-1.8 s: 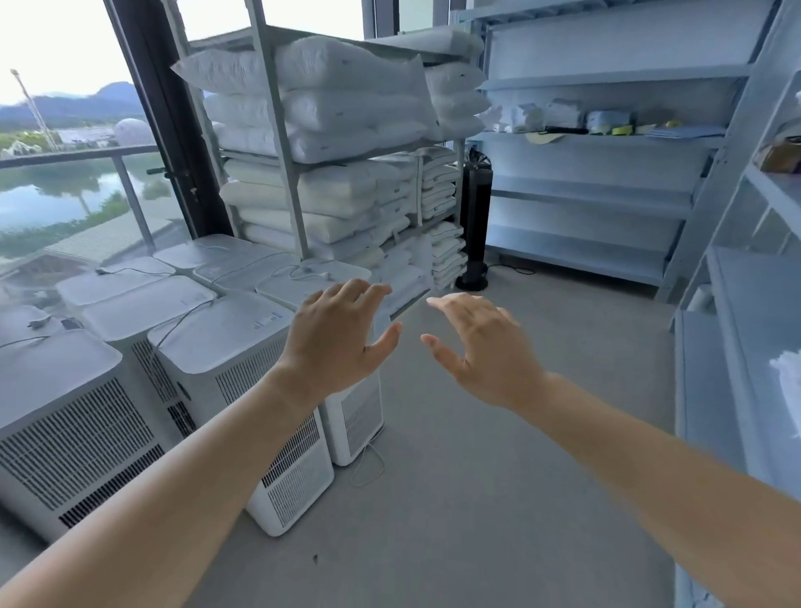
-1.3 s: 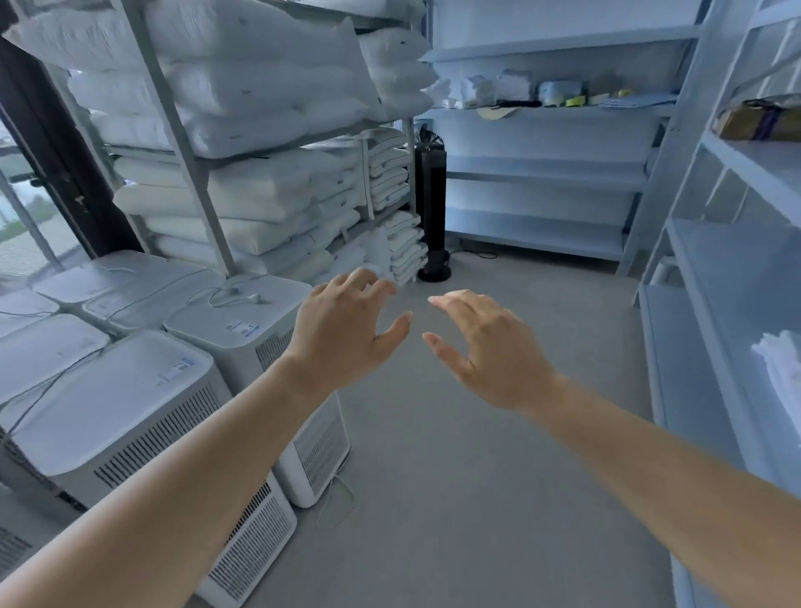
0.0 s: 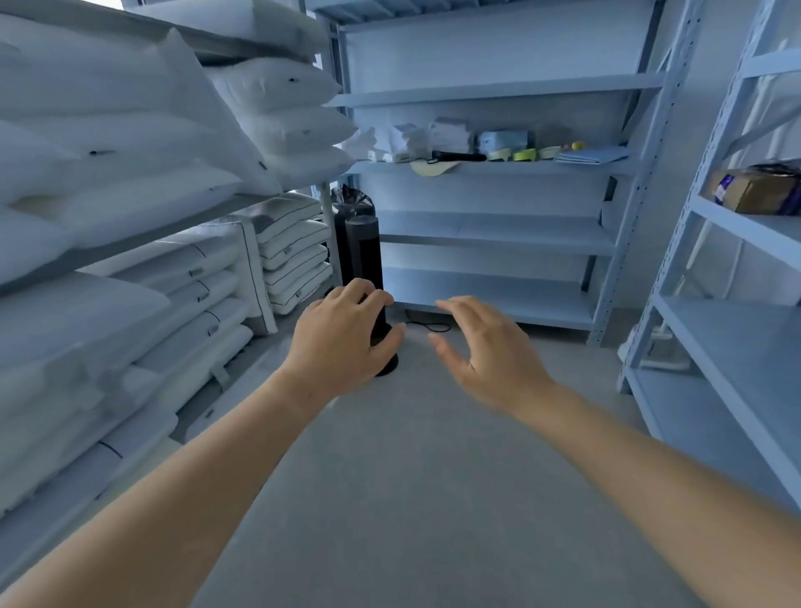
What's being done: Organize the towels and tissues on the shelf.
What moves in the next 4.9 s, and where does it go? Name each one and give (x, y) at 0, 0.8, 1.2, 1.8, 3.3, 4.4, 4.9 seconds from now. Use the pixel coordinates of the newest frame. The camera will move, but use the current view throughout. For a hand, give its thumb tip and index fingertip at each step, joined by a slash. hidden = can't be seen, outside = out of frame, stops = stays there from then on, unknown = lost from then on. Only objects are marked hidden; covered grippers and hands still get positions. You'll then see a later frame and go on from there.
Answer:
left hand: (401, 322)/(389, 301) (484, 232)/(477, 223) (446, 209)/(439, 204) (446, 184)/(442, 181) (402, 157)/(397, 155) (392, 145)/(387, 142) (386, 143)/(380, 141)
right hand: (432, 334)/(437, 304) (497, 233)/(501, 223) (456, 213)/(459, 206) (455, 187)/(459, 182) (408, 156)/(408, 154) (397, 139)/(395, 137) (389, 140)/(387, 137)

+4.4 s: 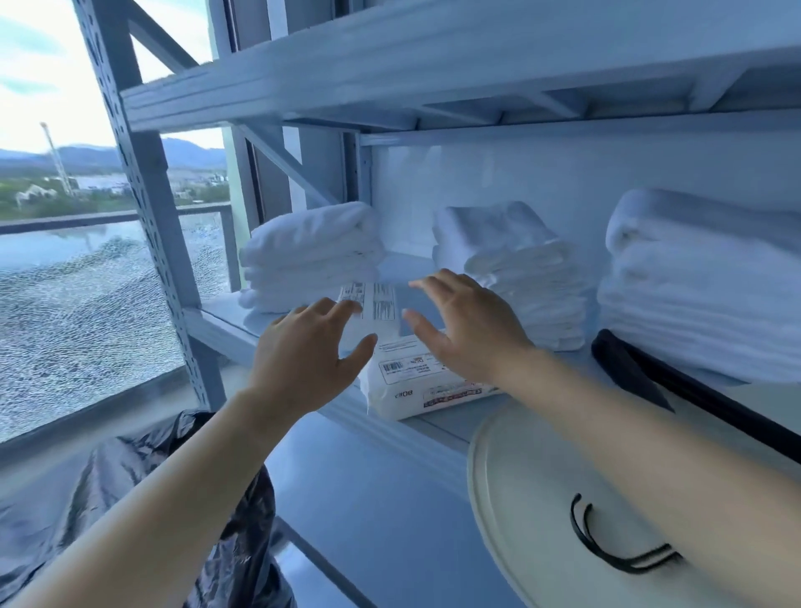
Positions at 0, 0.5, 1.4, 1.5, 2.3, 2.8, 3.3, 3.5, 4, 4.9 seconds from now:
left hand: (374, 334)/(359, 304) (358, 307)/(344, 286) (306, 287)/(308, 271) (307, 285)/(312, 267) (296, 284)/(311, 264) (307, 291)/(322, 275) (308, 302)/(321, 272) (308, 298)/(314, 266) (309, 293)/(312, 247) (287, 288)/(284, 244)
right hand: (406, 309)/(412, 283) (381, 290)/(384, 269) (343, 266)/(343, 246) (345, 267)/(342, 249) (342, 276)/(347, 255) (353, 272)/(360, 254) (353, 268)/(360, 257) (356, 267)/(363, 255) (349, 266)/(347, 236) (318, 260)/(310, 233)

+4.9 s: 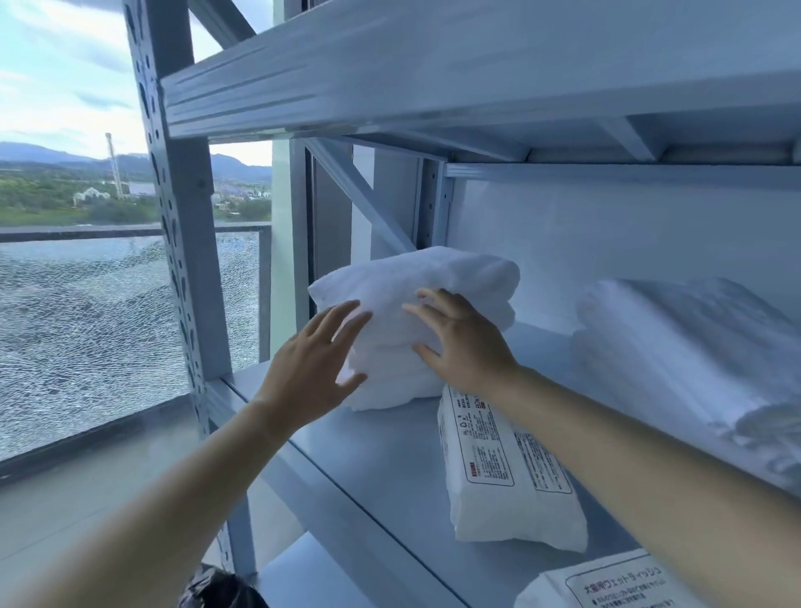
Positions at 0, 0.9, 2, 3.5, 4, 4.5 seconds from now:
left hand: (363, 381)/(365, 315) (336, 392)/(346, 367) (392, 391)/(394, 369) outside (774, 531)/outside (722, 503)/(758, 395)
right hand: (414, 343)/(405, 300) (399, 357)/(384, 312) (439, 373)/(434, 321) outside outside outside/(790, 401)

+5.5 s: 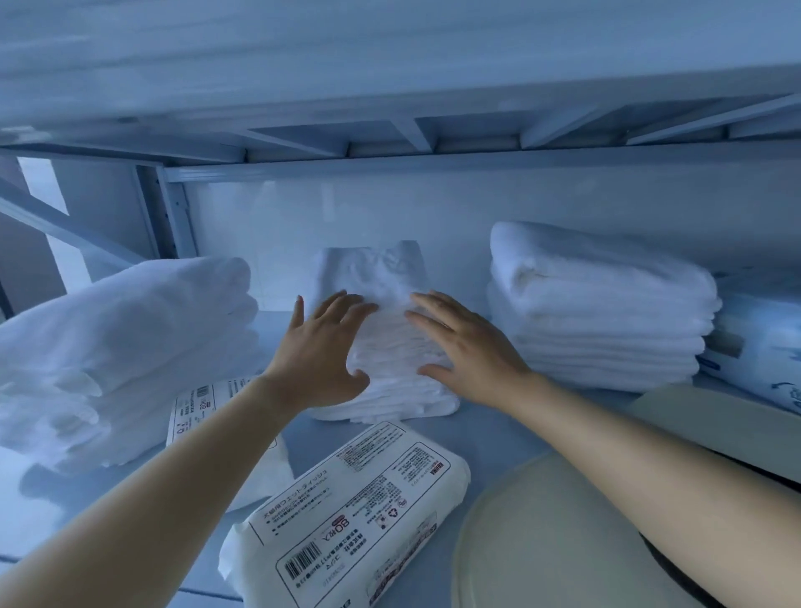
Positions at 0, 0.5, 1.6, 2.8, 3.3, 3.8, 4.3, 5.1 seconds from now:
tall stack of folded white towels: (601, 307) (601, 307) (581, 305) (564, 304) (566, 303) (564, 310) (563, 309) (555, 310)
left hand: (358, 370)/(373, 301) (503, 337)/(514, 283) (575, 331)/(637, 270) (655, 338)/(650, 293) (615, 347)/(627, 313) (543, 337)/(570, 303) (587, 362)/(574, 300) (594, 384)/(592, 338)
right hand: (419, 365)/(406, 307) (553, 341)/(548, 281) (670, 332)/(660, 273) (681, 326)/(662, 290) (657, 328)/(658, 262) (612, 333)/(601, 260) (614, 349)/(607, 269) (636, 364)/(611, 337)

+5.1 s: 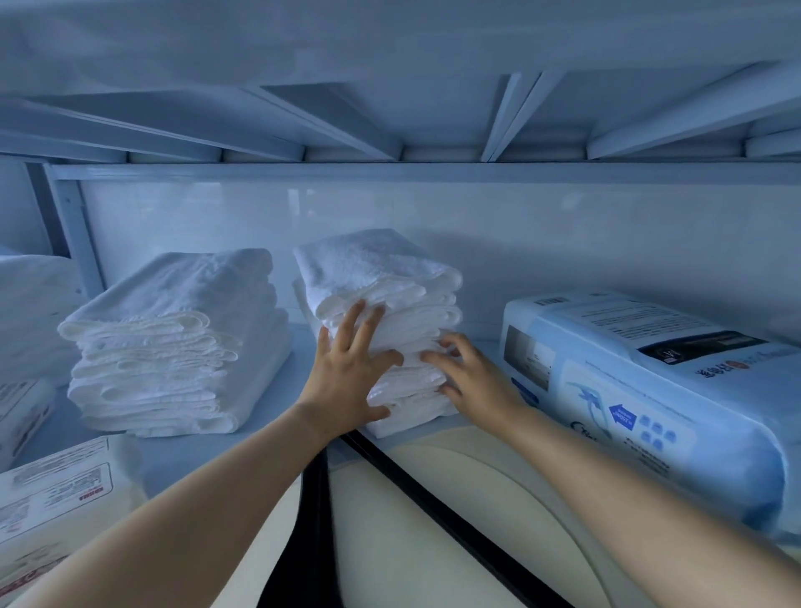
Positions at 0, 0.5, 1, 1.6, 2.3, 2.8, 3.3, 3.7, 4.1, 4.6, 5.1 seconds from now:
tall stack of folded white towels: (382, 328) (390, 327) (399, 326) (401, 330) (400, 329) (401, 328) (398, 326) (390, 325) (395, 331) stops
black clothes hangers: (369, 552) (369, 552) (369, 552) (369, 552) (369, 552) (369, 552) (369, 552) (369, 552) (413, 595) (431, 566) (471, 473)
white wet tissue pack with barcode: (60, 508) (60, 508) (60, 508) (60, 508) (60, 508) (60, 508) (60, 508) (60, 508) (60, 508) (60, 508) outside
left hand: (388, 410)/(394, 361) (359, 414)/(390, 373) (358, 399)/(384, 366) (358, 350)/(377, 321) (369, 354)/(394, 318) (375, 393)/(395, 344) (370, 392)/(393, 334) (365, 385)/(382, 351) (338, 442)/(344, 438) (223, 466)/(233, 461) outside
right hand: (449, 391)/(423, 361) (449, 377)/(425, 363) (445, 380)/(419, 356) (437, 343)/(433, 315) (434, 358)/(424, 310) (429, 378)/(423, 313) (433, 391)/(422, 327) (432, 400)/(422, 344) (390, 450)/(376, 406) (284, 477)/(272, 439) (17, 509)/(18, 464)

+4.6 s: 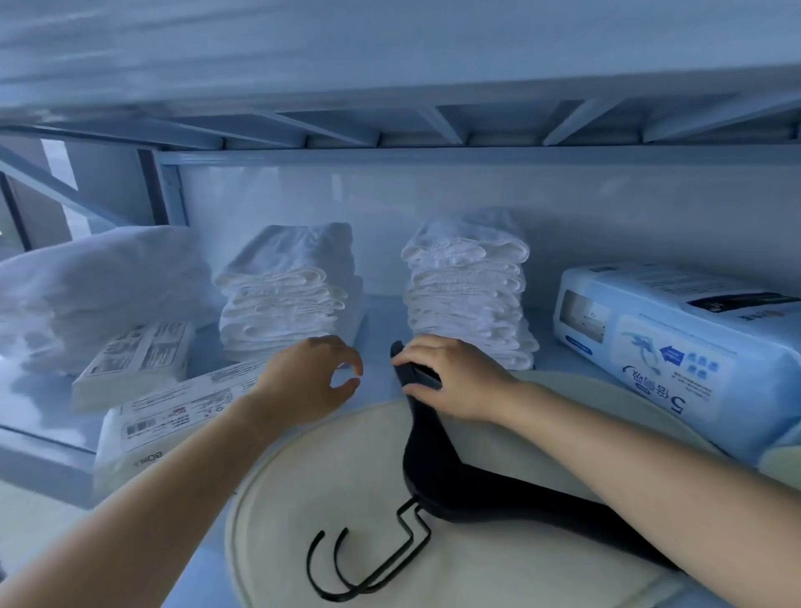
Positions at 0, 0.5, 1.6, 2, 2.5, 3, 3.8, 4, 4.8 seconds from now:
black clothes hangers: (501, 476) (525, 417) stops
small white wet tissue pack: (135, 360) (135, 360) (170, 368) (163, 382) (167, 380) (163, 375) (151, 357) (156, 352) (173, 355)
white wet tissue pack with barcode: (175, 420) (226, 422) (142, 427) stops
left hand: (355, 377)/(361, 375) (197, 389)/(206, 384) (107, 405)/(130, 361) (81, 428)/(110, 383) (75, 429)/(105, 380) (73, 405)/(96, 363) (37, 362)/(33, 302) (49, 357)/(14, 275) (102, 353)/(52, 285)
right hand: (404, 385)/(390, 360) (236, 388)/(227, 362) (114, 419)/(132, 378) (119, 417)/(122, 374) (129, 426)/(127, 393) (125, 409)/(125, 371) (70, 355)/(87, 301) (87, 341)/(107, 290) (119, 363)/(134, 298)

